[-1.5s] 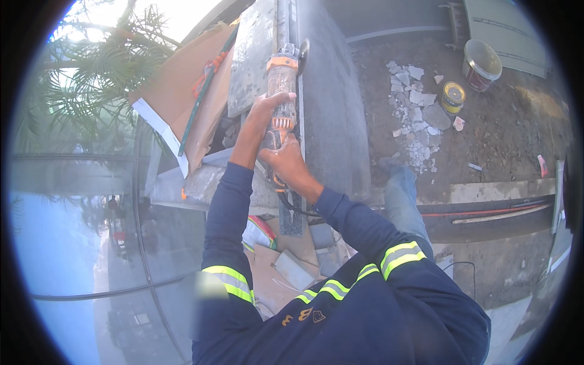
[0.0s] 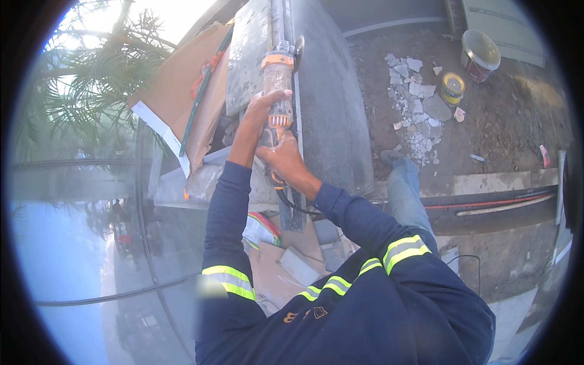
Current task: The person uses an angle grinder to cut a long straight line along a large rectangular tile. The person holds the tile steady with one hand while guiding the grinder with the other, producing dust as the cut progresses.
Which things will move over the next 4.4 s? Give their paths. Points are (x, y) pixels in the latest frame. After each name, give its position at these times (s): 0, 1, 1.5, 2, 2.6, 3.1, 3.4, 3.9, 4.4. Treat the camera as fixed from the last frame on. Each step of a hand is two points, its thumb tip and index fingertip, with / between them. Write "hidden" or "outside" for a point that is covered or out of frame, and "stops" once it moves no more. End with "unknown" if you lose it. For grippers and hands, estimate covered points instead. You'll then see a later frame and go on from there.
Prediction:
right hand: (261, 149)/(270, 136) (257, 154)/(271, 138) (258, 153)/(269, 139) (259, 156)/(270, 142) stops

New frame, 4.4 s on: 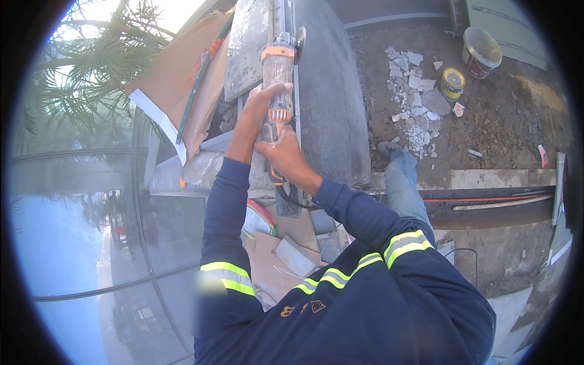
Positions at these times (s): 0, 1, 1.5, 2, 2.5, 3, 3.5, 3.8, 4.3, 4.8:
orange and grey angle grinder: (278, 102) (279, 105) (278, 104) (278, 103) (277, 110) (280, 110) (236, 136) (216, 171) (218, 183) (226, 190)
left hand: (286, 86)/(285, 87) (288, 88)/(286, 88) (287, 88)/(284, 89) (287, 87)/(285, 89) (287, 94)/(283, 91) (289, 92)/(285, 89) (232, 125)/(241, 121) (207, 168)/(217, 157) (208, 183)/(222, 171) (213, 188)/(230, 178)
right hand: (259, 144)/(267, 131) (261, 148)/(267, 134) (260, 146)/(266, 133) (258, 145)/(266, 133) (258, 153)/(266, 138) (258, 151)/(273, 133) (284, 153)/(301, 149) (277, 117)/(294, 114) (289, 42)/(286, 46) (287, 49)/(292, 54)

